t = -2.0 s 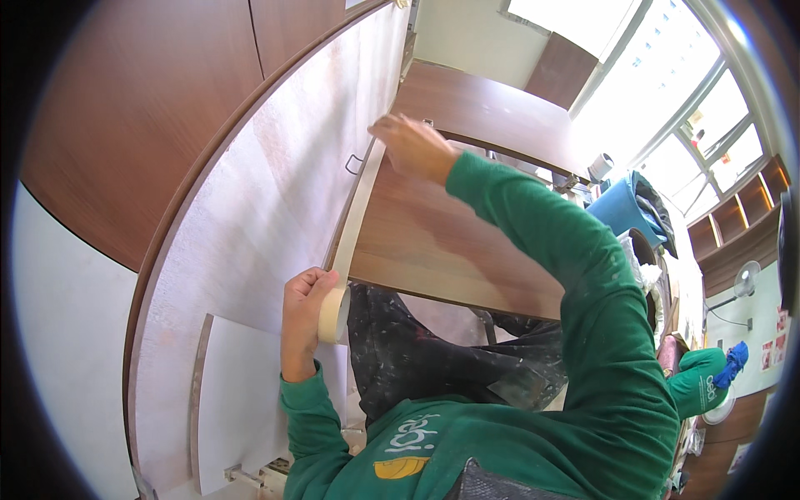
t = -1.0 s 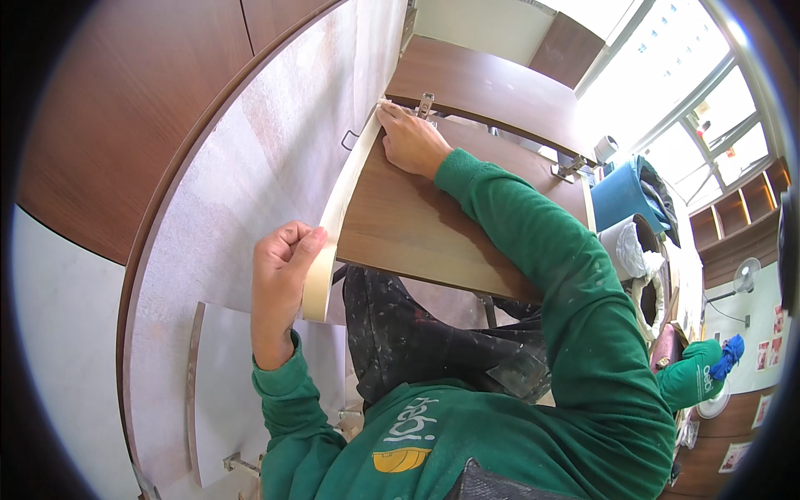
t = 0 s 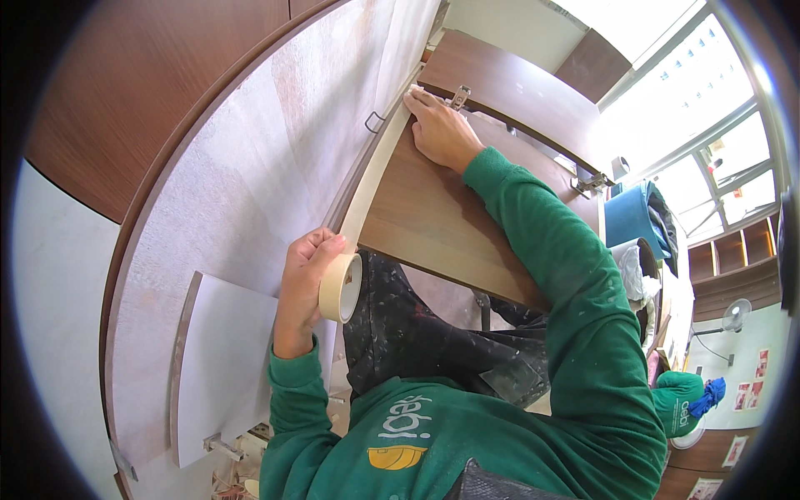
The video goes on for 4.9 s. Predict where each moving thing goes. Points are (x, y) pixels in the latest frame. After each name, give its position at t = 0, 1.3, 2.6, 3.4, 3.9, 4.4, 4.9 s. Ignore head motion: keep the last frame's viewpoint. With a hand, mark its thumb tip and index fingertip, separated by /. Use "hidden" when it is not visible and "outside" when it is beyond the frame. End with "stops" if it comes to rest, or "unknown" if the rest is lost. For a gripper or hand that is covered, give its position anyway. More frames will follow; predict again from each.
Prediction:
right hand: (420, 123)/(409, 97) (422, 151)/(388, 138) (421, 146)/(388, 137) (424, 149)/(391, 137) (397, 220)/(362, 197) stops

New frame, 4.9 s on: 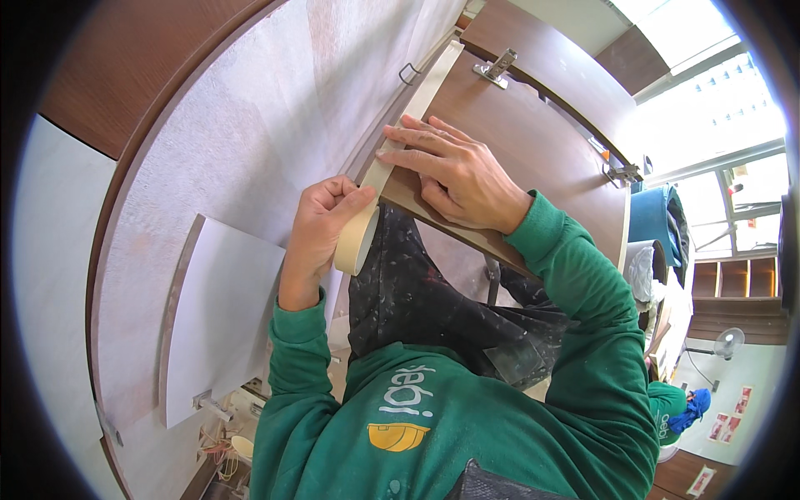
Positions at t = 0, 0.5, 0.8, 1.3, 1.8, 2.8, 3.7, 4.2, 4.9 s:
roll of masking tape: (356, 240) (352, 238) (347, 234) (351, 228) (314, 218) (352, 234) stops
flat grey metal scraper: (515, 361) (515, 361) (515, 361) hidden hidden (388, 154) (380, 167) stops
left hand: (370, 188)/(360, 206) (363, 188)/(353, 208) (362, 183)/(355, 200) (360, 184)/(357, 189) (320, 173)/(317, 167) (361, 191)/(358, 202) stops
right hand: (429, 177)/(389, 153) (433, 108)/(426, 74) (427, 56)/(437, 52) (545, 370)/(539, 337) (506, 369)/(529, 353) (371, 162)/(375, 120) (374, 169)/(379, 125) stops

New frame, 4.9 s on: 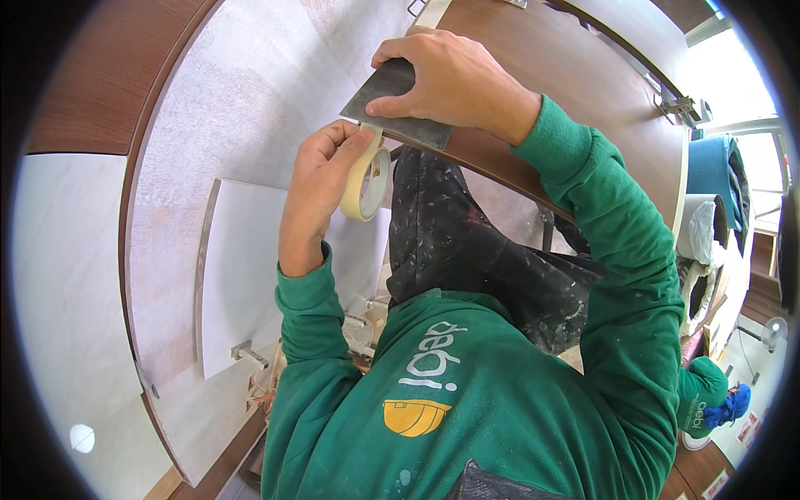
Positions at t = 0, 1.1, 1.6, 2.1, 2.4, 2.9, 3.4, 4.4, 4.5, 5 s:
roll of masking tape: (366, 184) (347, 190) (345, 190) (345, 189) (346, 190) (448, 247) (454, 268) (449, 261) stops
flat grey metal scraper: (396, 105) (389, 109) (386, 110) (386, 109) (387, 107) (386, 92) (457, 70) (485, 7) outside outside
left hand: (368, 131)/(373, 145) (367, 130)/(360, 145) (369, 129)/(356, 143) (374, 134)/(356, 141) (381, 136)/(357, 144) (466, 254)/(461, 240) (470, 288)/(481, 241) (353, 125)/(365, 116) (334, 114)/(339, 103) outside
right hand: (381, 104)/(387, 63) (377, 107)/(385, 68) (375, 110)/(384, 74) (377, 111)/(382, 68) (373, 106)/(385, 73) (369, 91)/(375, 57) (444, 68)/(450, 32) (502, 6)/outside outside outside

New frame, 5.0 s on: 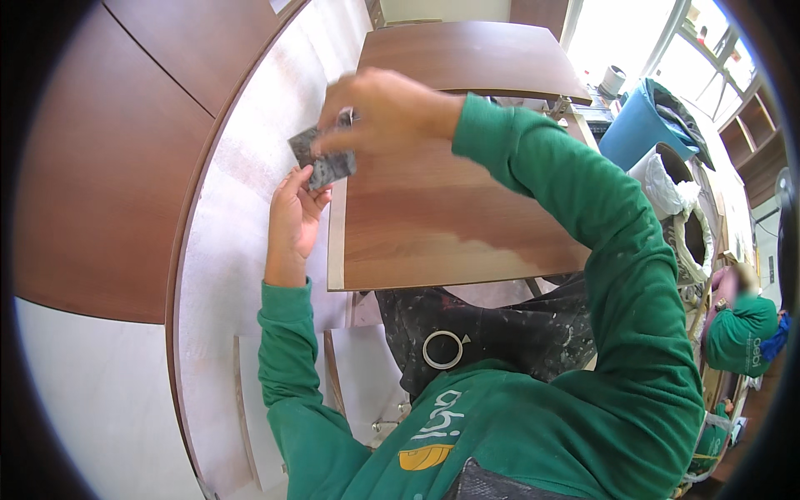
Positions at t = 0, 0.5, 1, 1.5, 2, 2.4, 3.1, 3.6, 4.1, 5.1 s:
flat grey metal scraper: (322, 156) (325, 161) (299, 155) (312, 148) (309, 151) (306, 151) (310, 153) (331, 149) (336, 151) (337, 150)
left hand: (305, 164)/(312, 159) (314, 157)/(306, 149) (290, 141)/(298, 148) (303, 138)/(319, 140) (302, 149)/(325, 163) (305, 151)/(326, 167) (318, 154)/(325, 155) (328, 159)/(332, 143) (330, 142)/(335, 146) (331, 141)/(335, 144)
right hand: (327, 147)/(336, 129) (318, 129)/(321, 124) (314, 122)/(316, 119) (322, 116)/(325, 114) (321, 120)/(325, 117) (320, 120)/(325, 118) (327, 118)/(332, 118) (329, 127)/(335, 125) (344, 122)/(345, 122) (346, 124)/(343, 123)

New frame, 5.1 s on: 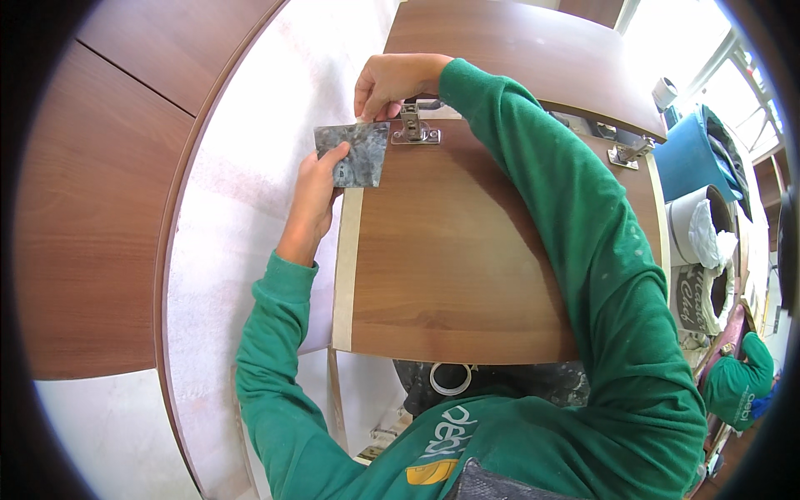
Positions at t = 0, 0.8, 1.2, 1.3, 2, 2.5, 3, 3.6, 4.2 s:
left hand: (346, 143)/(352, 144) (345, 144)/(352, 146) (347, 142)/(352, 144) (346, 143)/(353, 143) (359, 133)/(359, 141) stops

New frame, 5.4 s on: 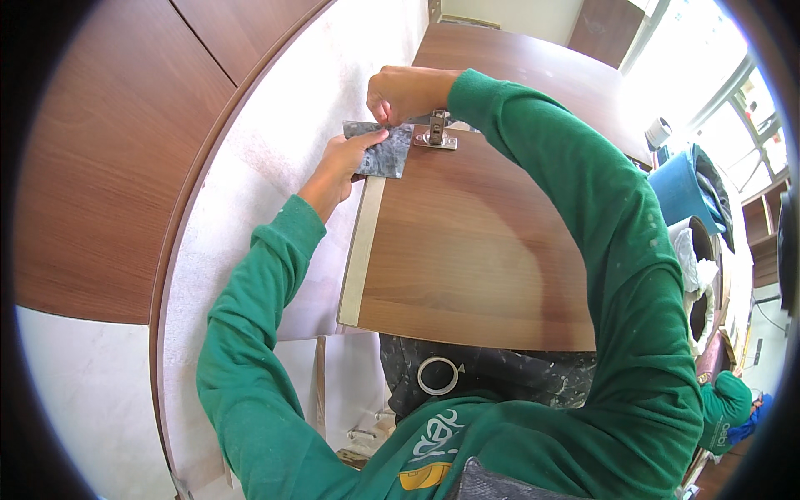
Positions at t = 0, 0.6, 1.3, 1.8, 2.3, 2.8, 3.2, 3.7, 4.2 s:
flat grey metal scraper: (380, 149) (384, 146) (384, 145) (383, 146) (384, 145) (384, 144) (388, 145) (329, 130) (304, 148)
left hand: (387, 132)/(382, 140) (390, 131)/(385, 137) (390, 132)/(387, 140) (390, 130)/(385, 136) (390, 129)/(385, 137) (390, 129)/(387, 136) (394, 129)/(388, 138) (316, 117)/(322, 117) (291, 134)/(303, 126)
right hand: (397, 121)/(389, 121) (396, 112)/(371, 93) (400, 122)/(396, 114) (396, 122)/(395, 117) (401, 119)/(396, 115) (404, 122)/(397, 120) (373, 68)/(371, 67) (662, 208)/(654, 196) (624, 411)/(620, 409)

